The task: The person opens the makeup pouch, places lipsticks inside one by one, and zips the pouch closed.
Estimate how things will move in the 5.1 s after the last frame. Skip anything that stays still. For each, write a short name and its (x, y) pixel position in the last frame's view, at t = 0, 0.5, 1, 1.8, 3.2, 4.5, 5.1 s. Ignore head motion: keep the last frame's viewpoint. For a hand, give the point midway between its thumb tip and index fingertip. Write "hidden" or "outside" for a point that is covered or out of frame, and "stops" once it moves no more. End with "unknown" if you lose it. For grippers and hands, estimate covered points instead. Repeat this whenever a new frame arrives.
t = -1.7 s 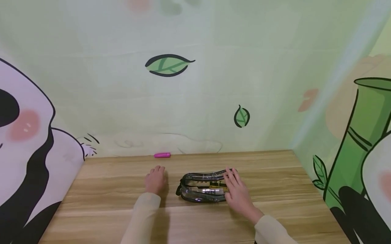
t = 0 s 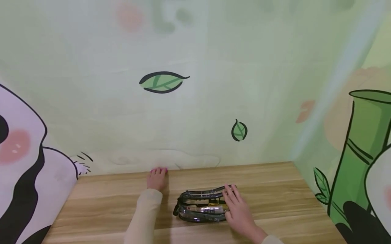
pink lipstick tube: (160, 169) (159, 177) (157, 185) (155, 184) (173, 178) (199, 191) (205, 198)
left hand: (165, 171) (164, 176) (156, 181) (155, 182) (172, 176) (194, 188) (200, 194)

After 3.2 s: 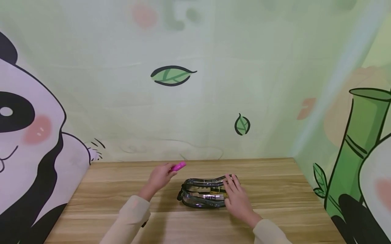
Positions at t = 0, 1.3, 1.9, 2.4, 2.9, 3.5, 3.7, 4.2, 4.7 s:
pink lipstick tube: (178, 167) (202, 179) (208, 186) (210, 189) (214, 190) stops
left hand: (177, 165) (198, 176) (202, 182) (203, 184) (207, 185) (210, 185) stops

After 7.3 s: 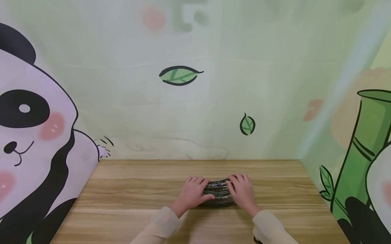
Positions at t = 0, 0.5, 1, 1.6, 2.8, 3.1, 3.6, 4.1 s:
right hand: (222, 175) (223, 175) (235, 169) (241, 178) (236, 186) stops

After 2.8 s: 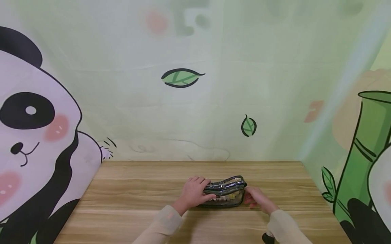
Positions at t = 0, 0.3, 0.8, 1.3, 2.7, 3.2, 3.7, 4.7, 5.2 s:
right hand: (238, 187) (237, 187) (237, 187) (237, 185) (243, 182) (241, 179) (237, 179) (240, 181) (242, 182)

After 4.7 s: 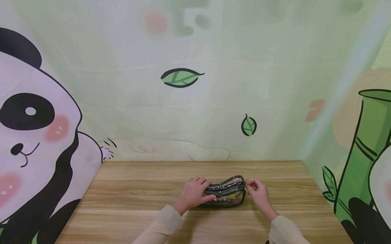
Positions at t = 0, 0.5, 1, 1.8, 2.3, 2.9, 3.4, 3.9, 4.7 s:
left hand: (210, 184) (210, 184) (210, 184) (208, 181) (209, 182) (208, 182) (214, 182) (218, 184) (218, 185)

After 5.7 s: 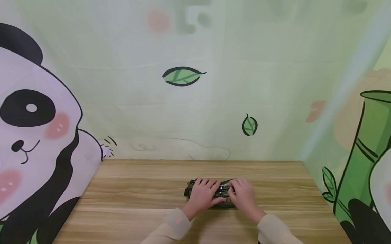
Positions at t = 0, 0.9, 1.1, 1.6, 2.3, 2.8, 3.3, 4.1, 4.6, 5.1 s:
left hand: (218, 185) (204, 180) (205, 181) (205, 181) (205, 181) (205, 180) (211, 177) (220, 183) (223, 182) (225, 182)
right hand: (227, 182) (223, 182) (222, 182) (216, 180) (231, 178) stops

